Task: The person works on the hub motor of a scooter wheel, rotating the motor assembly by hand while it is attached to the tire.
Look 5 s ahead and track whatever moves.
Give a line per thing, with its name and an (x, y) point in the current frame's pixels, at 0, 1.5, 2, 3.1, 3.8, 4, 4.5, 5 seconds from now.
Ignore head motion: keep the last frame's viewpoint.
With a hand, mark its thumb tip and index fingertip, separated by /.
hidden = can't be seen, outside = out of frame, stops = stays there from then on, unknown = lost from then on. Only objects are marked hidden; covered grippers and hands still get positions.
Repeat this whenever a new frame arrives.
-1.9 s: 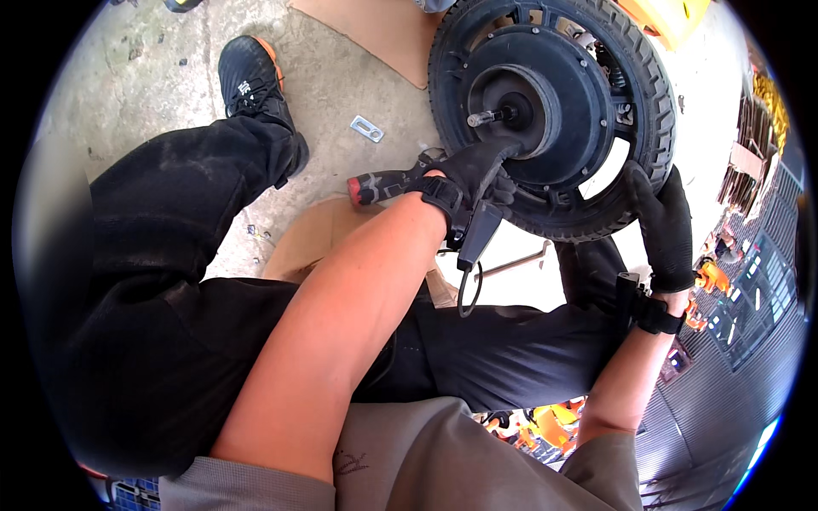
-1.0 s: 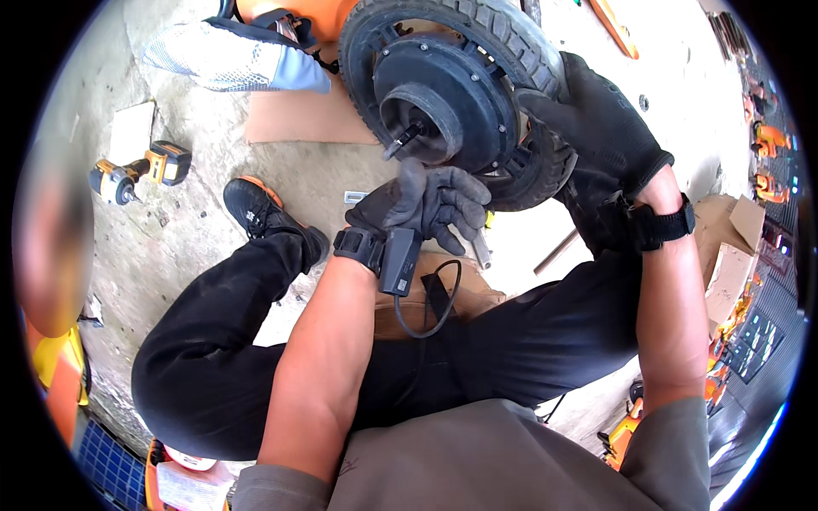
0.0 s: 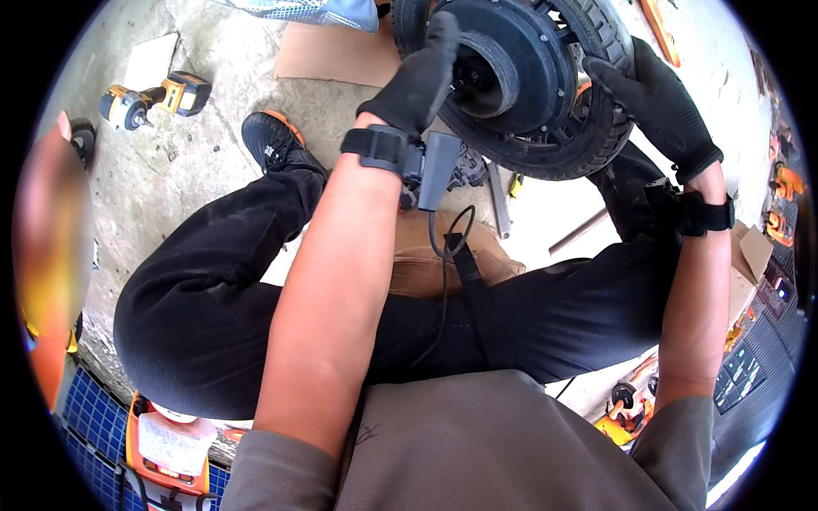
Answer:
left hand: (447, 17)/(470, 40) (512, 81)/(514, 79) (503, 137)/(514, 106) (444, 118)/(456, 73) (464, 129)/(478, 99) (423, 143)/(429, 126) (460, 130)/(464, 103) (496, 140)/(508, 98)
right hand: (594, 66)/(604, 52) (598, 78)/(611, 72) (609, 88)/(590, 63) (594, 71)/(621, 77) stops

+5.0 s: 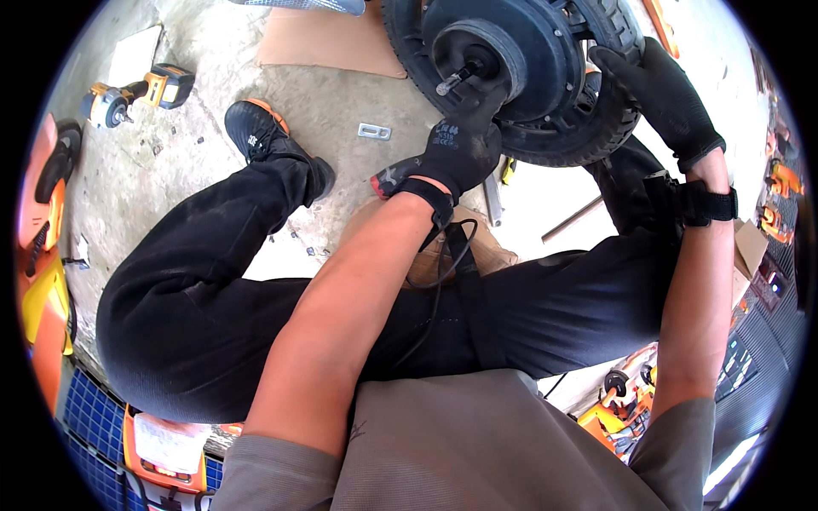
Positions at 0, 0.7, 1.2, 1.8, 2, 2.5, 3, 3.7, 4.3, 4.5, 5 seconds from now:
left hand: (489, 127)/(502, 83) (485, 134)/(496, 92) (448, 105)/(457, 60) (452, 133)/(463, 90) (421, 96)/(447, 55) (506, 143)/(501, 98) (442, 4)/(453, 9) (474, 148)/(469, 149) (528, 83)/(472, 39) (522, 81)/(480, 44) (513, 104)/(495, 77)

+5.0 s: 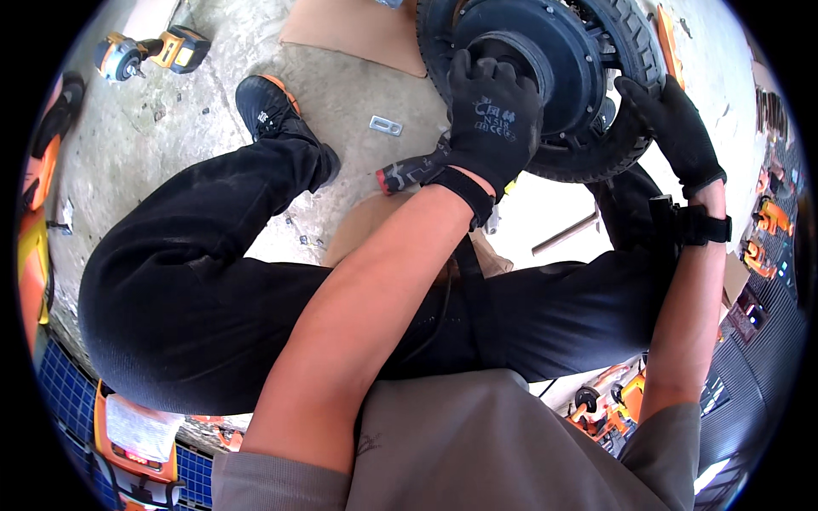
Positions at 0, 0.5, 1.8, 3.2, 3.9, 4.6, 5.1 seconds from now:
left hand: (531, 116)/(516, 89) (504, 115)/(519, 79) (524, 133)/(531, 101) (469, 115)/(486, 80) (495, 139)/(505, 105) (469, 138)/(462, 106) (419, 119)/(411, 119)

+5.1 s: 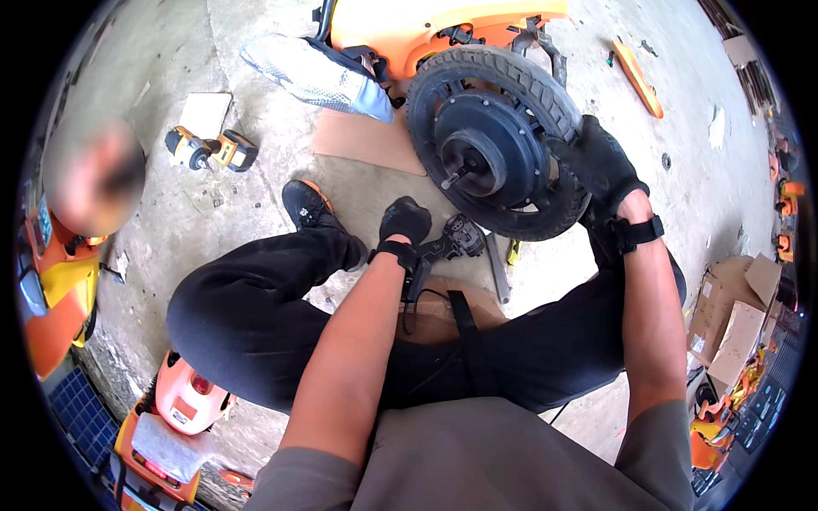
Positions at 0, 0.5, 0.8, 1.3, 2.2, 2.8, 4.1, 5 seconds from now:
left hand: (423, 209)/(418, 211) (438, 159)/(429, 170) (459, 177)/(453, 186) (447, 175)/(443, 182) (466, 168)/(460, 174) (471, 160)/(464, 170) stops
right hand: (546, 141)/(573, 136) (554, 134)/(569, 127) (552, 136)/(569, 125) (546, 140)/(564, 134) (563, 137)/(569, 129) (559, 134)/(563, 126) (574, 104)/(570, 112) (582, 122)/(571, 102)

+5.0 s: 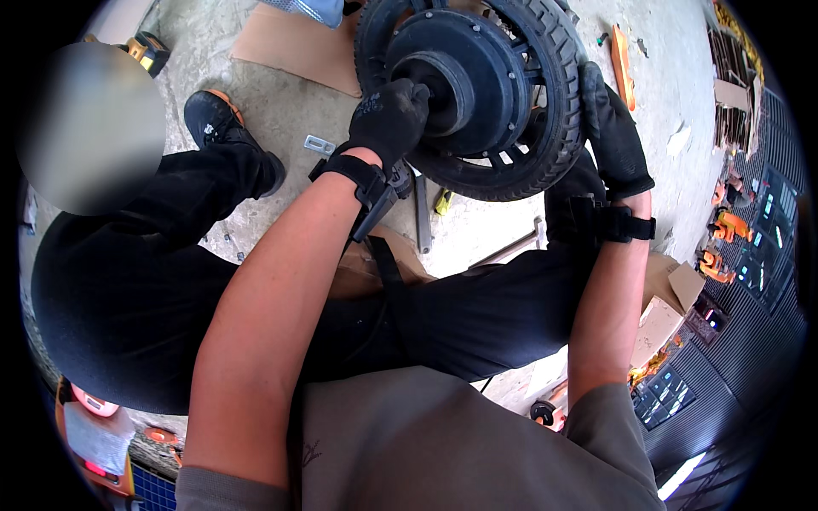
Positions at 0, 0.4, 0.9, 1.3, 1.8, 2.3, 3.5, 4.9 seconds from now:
right hand: (583, 93)/(574, 67) (581, 108)/(573, 63) (581, 100)/(574, 57) (589, 74)/(573, 71) (581, 77)/(574, 72) (589, 78)/(574, 73) stops

